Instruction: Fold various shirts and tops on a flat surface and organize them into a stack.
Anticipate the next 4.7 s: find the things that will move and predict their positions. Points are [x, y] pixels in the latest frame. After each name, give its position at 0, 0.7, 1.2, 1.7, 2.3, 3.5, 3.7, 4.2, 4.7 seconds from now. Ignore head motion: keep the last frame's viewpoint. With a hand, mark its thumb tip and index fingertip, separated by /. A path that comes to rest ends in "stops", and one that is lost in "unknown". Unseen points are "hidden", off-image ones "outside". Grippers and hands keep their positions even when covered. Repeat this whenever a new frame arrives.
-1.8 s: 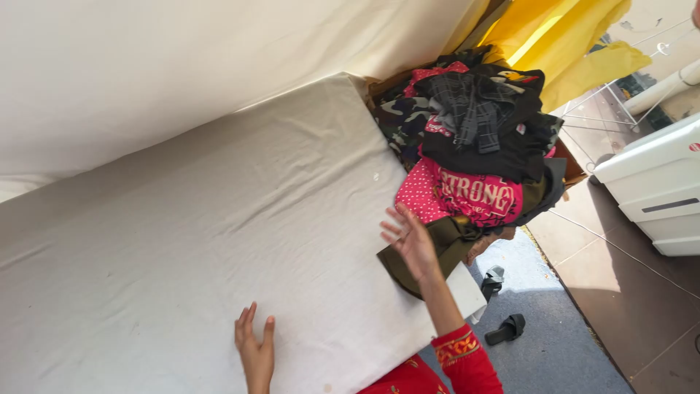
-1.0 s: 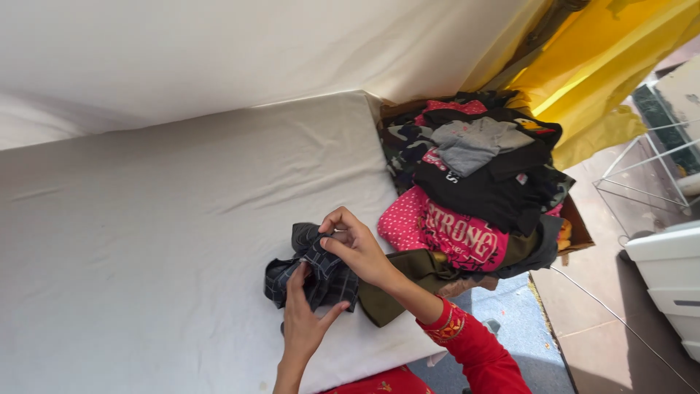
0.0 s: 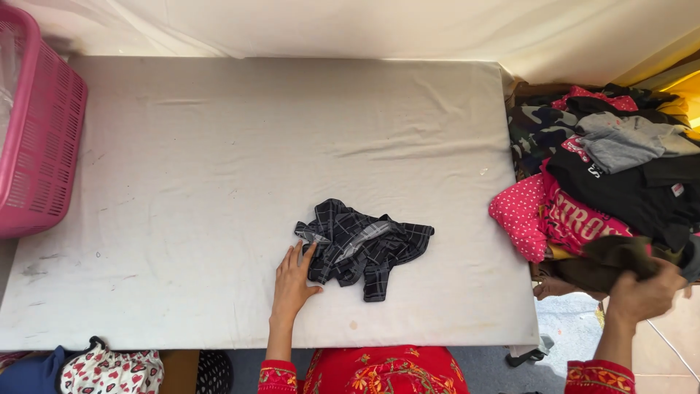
black and gray plaid T-shirt: [363, 245] [358, 250] [349, 242] [349, 239] [370, 132] [358, 203] [357, 206] [354, 221] [353, 225]
olive green garment: [607, 263] [591, 295] [566, 292] [569, 304] stops
left hand: [320, 289]/[310, 239] [313, 248]/[310, 238] [318, 237]/[309, 228] [343, 217]/[321, 212] [258, 157]/[244, 121] [291, 263]/[286, 264] [267, 274]/[266, 282] [256, 234]/[253, 234] [293, 175]/[291, 164]
right hand: [634, 278]/[647, 268] [575, 296]/[603, 294] [570, 282]/[584, 280] [368, 215]/[368, 203] [530, 130]/[525, 122] [453, 259]/[466, 257] [467, 269]/[476, 270] [454, 219]/[459, 220] [407, 170]/[409, 157]

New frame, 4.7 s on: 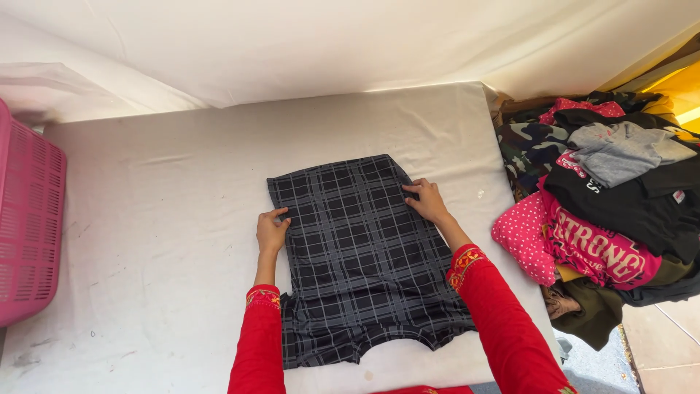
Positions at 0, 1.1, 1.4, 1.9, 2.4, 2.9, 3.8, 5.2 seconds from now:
black and gray plaid T-shirt: [359, 260] [367, 252] [368, 248] [256, 324] [341, 217] [368, 217] [347, 245] [347, 233]
left hand: [290, 219]/[286, 208] [290, 324]/[260, 308] [281, 319]/[268, 304] [58, 317]/[38, 297] [393, 149]/[369, 127] [308, 247]/[277, 233] [262, 339]/[248, 337] [294, 209]/[275, 193]
right hand: [405, 197]/[404, 184] [357, 371]/[354, 323] [369, 328]/[360, 295] [382, 327]/[372, 315] [443, 264]/[440, 256] [418, 299]/[428, 264] [453, 303]/[451, 287] [403, 179]/[418, 154]

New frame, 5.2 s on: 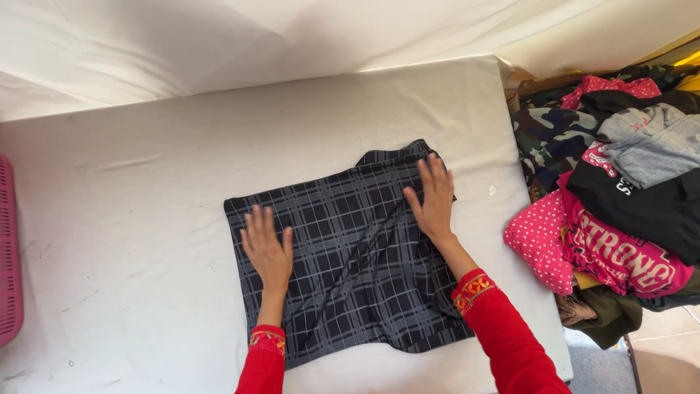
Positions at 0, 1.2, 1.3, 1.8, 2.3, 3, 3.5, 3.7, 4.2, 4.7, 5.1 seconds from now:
black and gray plaid T-shirt: [345, 252] [344, 243] [344, 242] [349, 235] [363, 241] [368, 257] [368, 256] [367, 255] [367, 262] [366, 264] [367, 268]
left hand: [283, 226]/[260, 210] [246, 346]/[242, 346] [244, 342]/[240, 343] [247, 313]/[233, 301] [262, 343]/[249, 328] [284, 335]/[282, 324] [376, 337]/[368, 310] [322, 349]/[302, 324] [268, 284]/[261, 267] [262, 216]/[263, 203] [257, 237]/[256, 230]
right hand: [405, 188]/[422, 160] [464, 315]/[441, 304] [463, 312]/[448, 301] [470, 247]/[459, 240] [492, 270]/[498, 262] [459, 269]/[456, 259] [381, 341]/[381, 307] [458, 294]/[468, 268] [472, 217]/[479, 198] [422, 169]/[405, 148] [433, 181]/[424, 168]

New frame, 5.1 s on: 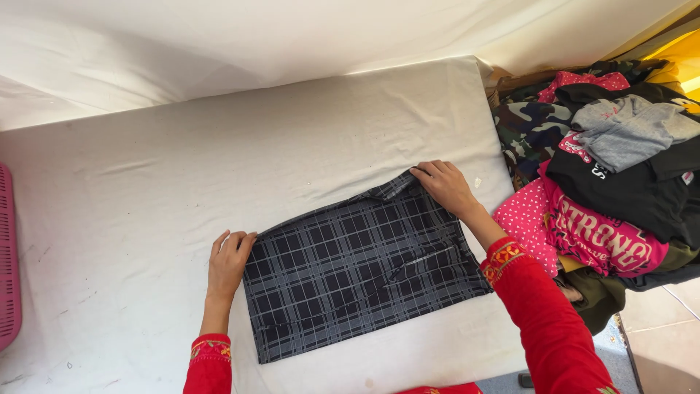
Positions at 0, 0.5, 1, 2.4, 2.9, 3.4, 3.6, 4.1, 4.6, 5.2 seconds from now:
black and gray plaid T-shirt: [361, 268] [361, 277] [362, 278] [368, 272] [368, 273] [368, 267] [366, 270] [364, 268] [382, 260] [406, 248]
left hand: [253, 240]/[252, 233] [253, 290]/[266, 275] [282, 271]/[272, 250] [292, 267]/[272, 246] [302, 273]/[285, 248] [260, 330]/[246, 327] [264, 344]/[242, 344] [269, 342]/[262, 355] [334, 318]/[325, 320] [463, 290]/[463, 276]
right hand: [422, 182]/[413, 170] [444, 240]/[431, 226] [455, 200]/[459, 205] [428, 215]/[443, 190] [435, 224]/[451, 201] [367, 229]/[364, 220] [279, 266]/[278, 259] [240, 271]/[240, 257] [311, 235]/[315, 215] [440, 201]/[443, 188]

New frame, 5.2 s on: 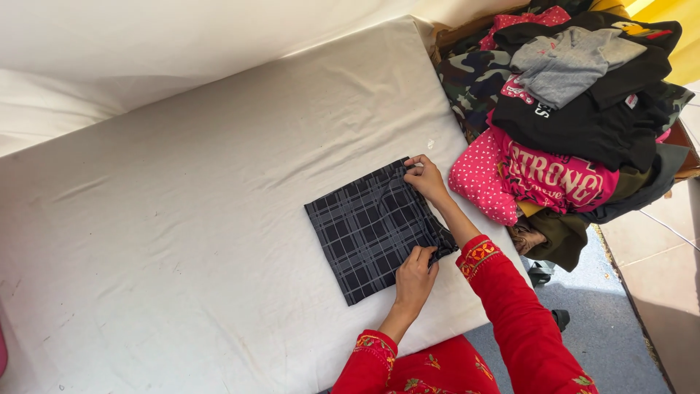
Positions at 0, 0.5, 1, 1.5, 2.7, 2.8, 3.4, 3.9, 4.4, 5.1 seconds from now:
black and gray plaid T-shirt: [377, 230] [376, 226] [370, 233] [375, 233] [355, 257] [353, 262] [354, 266] [357, 263] [350, 231] [347, 256]
left hand: [435, 262]/[433, 248] [373, 232]/[365, 211] [352, 223]/[334, 199] [345, 227]/[326, 204] [311, 301]/[305, 302] [306, 304]/[299, 307] [316, 234]/[292, 226] [317, 233]/[306, 235] [380, 249]/[379, 238] [386, 328]/[367, 301]
right hand: [405, 177]/[406, 164] [393, 194]/[399, 171] [371, 207]/[372, 179] [394, 183]/[409, 155] [397, 298]/[414, 276] [399, 292]/[418, 269] [356, 274]/[363, 243] [363, 272]/[368, 246] [373, 234]/[357, 222] [383, 221]/[389, 212]

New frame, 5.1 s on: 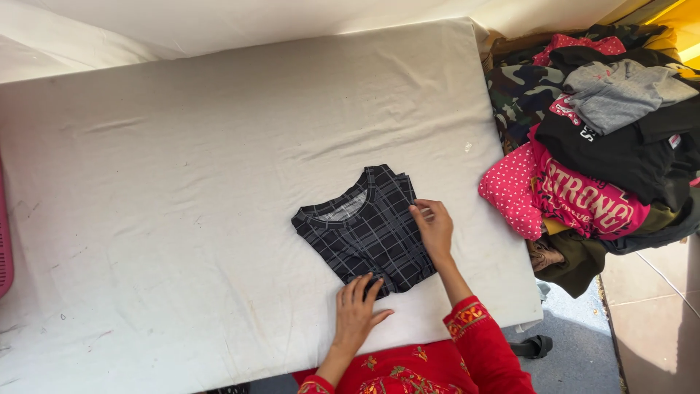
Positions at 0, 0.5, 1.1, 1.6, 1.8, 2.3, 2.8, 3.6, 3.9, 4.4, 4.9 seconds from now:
black and gray plaid T-shirt: [367, 235] [374, 249] [374, 250] [376, 256] [376, 258] [368, 236] [367, 221] [366, 229] stops
left hand: [394, 311]/[380, 281] [354, 322]/[364, 310] [321, 225]/[311, 221] [361, 313]/[336, 296] [340, 278]/[310, 260] [327, 194]/[323, 185] [381, 240]/[361, 213] [346, 286]/[327, 267] [335, 261]/[318, 244] [350, 205]/[331, 181] [405, 255]/[401, 226]
right hand: [411, 207]/[416, 200] [412, 218]/[420, 220] [409, 180]/[418, 180] [429, 273]/[443, 261] [425, 243]/[436, 237] [393, 176]/[395, 171] [374, 226]/[388, 195] [422, 244]/[429, 239] [404, 233]/[419, 210] [375, 194]/[395, 163] [462, 214]/[451, 201]

